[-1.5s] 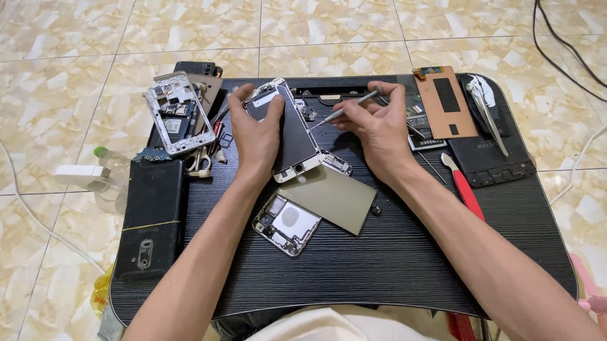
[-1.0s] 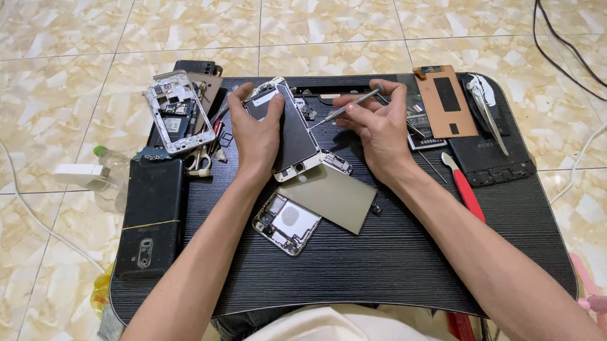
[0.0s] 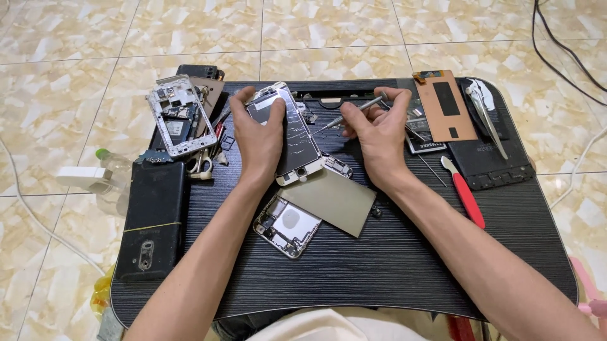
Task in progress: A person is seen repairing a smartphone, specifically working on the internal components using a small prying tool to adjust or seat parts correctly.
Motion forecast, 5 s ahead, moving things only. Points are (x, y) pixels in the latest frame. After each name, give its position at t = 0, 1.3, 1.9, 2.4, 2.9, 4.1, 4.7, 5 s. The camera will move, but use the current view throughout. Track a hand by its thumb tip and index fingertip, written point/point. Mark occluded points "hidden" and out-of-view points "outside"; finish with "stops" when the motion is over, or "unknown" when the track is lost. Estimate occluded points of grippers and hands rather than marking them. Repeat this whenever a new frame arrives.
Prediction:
white-framed phone screen assembly: (286, 134) (285, 132) (286, 134) (286, 133) (295, 137) (297, 140) (298, 146) (300, 145)
small silver screwdriver: (349, 116) (346, 114) (345, 112) (351, 110) (353, 102) (354, 102) (350, 136) (351, 145)
left hand: (280, 102)/(251, 89) (279, 99)/(249, 89) (281, 103)/(253, 89) (280, 101)/(252, 83) (314, 116)/(309, 106) (315, 120)/(312, 112) (316, 126)/(315, 121) (318, 123)/(320, 119)
right hand: (347, 107)/(377, 90) (354, 93)/(362, 84) (349, 104)/(369, 81) (354, 108)/(375, 82) (357, 103)/(381, 83) (358, 103)/(382, 83) (331, 115)/(328, 103) (327, 127)/(317, 113)

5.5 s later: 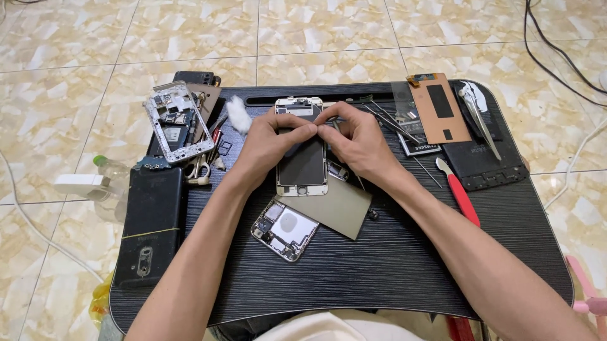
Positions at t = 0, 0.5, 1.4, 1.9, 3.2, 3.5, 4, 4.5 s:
white-framed phone screen assembly: (301, 146) (301, 147) (288, 143) stops
small silver screwdriver: (348, 152) (344, 152) (359, 155) (362, 126) (370, 108) (373, 103) (378, 100) (369, 107)
left hand: (313, 130)/(316, 130) (312, 130)/(316, 130) (283, 117)/(282, 98) (287, 118)/(293, 105) (291, 118)/(292, 112) stops
right hand: (324, 131)/(316, 122) (323, 131)/(316, 127) (336, 135)/(331, 131) (378, 91)/(366, 87) (378, 96)/(390, 71) (374, 101)/(403, 67) (378, 98)/(407, 65) (368, 104)/(389, 70)

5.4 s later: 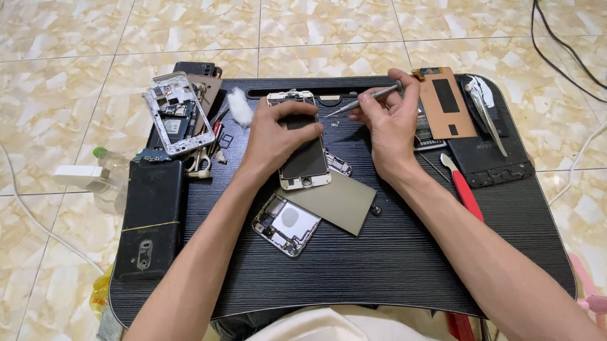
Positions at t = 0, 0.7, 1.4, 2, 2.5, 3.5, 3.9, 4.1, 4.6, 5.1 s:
left hand: (324, 132)/(316, 112) (318, 127)/(319, 118) (318, 123)/(316, 115) (323, 126)/(316, 116) (319, 126)/(315, 117) (319, 129)/(315, 120) (300, 119)/(300, 92) (288, 109)/(268, 77) (283, 105)/(262, 83) (275, 104)/(256, 90)
right hand: (365, 95)/(392, 72) (366, 94)/(392, 73) (373, 95)/(400, 76) (362, 94)/(390, 72) (360, 97)/(388, 73) (354, 103)/(384, 67) (366, 99)/(394, 73) stops

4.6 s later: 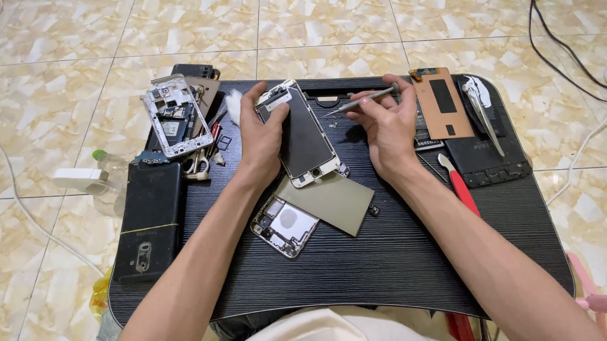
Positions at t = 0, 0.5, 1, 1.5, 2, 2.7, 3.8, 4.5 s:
small silver screwdriver: (360, 101) (358, 106) (355, 107) (355, 107) (355, 107) (355, 107) (351, 108) (349, 109)
right hand: (366, 99)/(389, 76) (364, 100)/(387, 75) (359, 102)/(382, 75) (359, 101)/(381, 75) (359, 101)/(381, 75) (359, 102)/(381, 76) (354, 96)/(375, 74) (352, 101)/(371, 75)

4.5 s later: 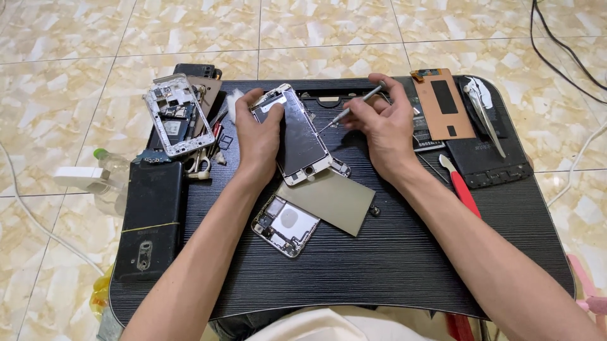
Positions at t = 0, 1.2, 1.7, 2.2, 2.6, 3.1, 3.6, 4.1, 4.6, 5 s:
right hand: (353, 101)/(373, 75) (345, 104)/(370, 85) stops

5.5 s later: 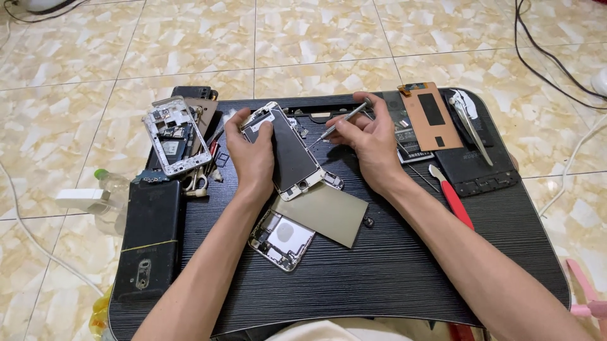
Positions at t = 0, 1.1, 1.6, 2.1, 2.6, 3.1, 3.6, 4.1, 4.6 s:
white-framed phone screen assembly: (284, 151) (285, 148) (287, 145) (286, 146) (287, 146) (285, 144) (280, 141) (267, 136) (267, 136)
small silver screwdriver: (339, 125) (345, 122) (344, 123) (347, 133) (346, 137) (346, 141) (356, 173) hidden hidden
left hand: (270, 125)/(248, 112) (273, 120)/(249, 111) (260, 115)/(282, 107) (278, 121)/(284, 113) (284, 127)/(283, 115) (270, 120)/(282, 111) (228, 118)/(268, 99) (209, 122)/(246, 98) (208, 121)/(246, 98)
right hand: (340, 122)/(358, 95) (348, 115)/(369, 94) (345, 116)/(362, 94) (341, 121)/(354, 95) (339, 128)/(345, 98) (338, 127)/(341, 100) (338, 167)/(332, 149) (329, 196)/(338, 178) (308, 244)/(311, 192)

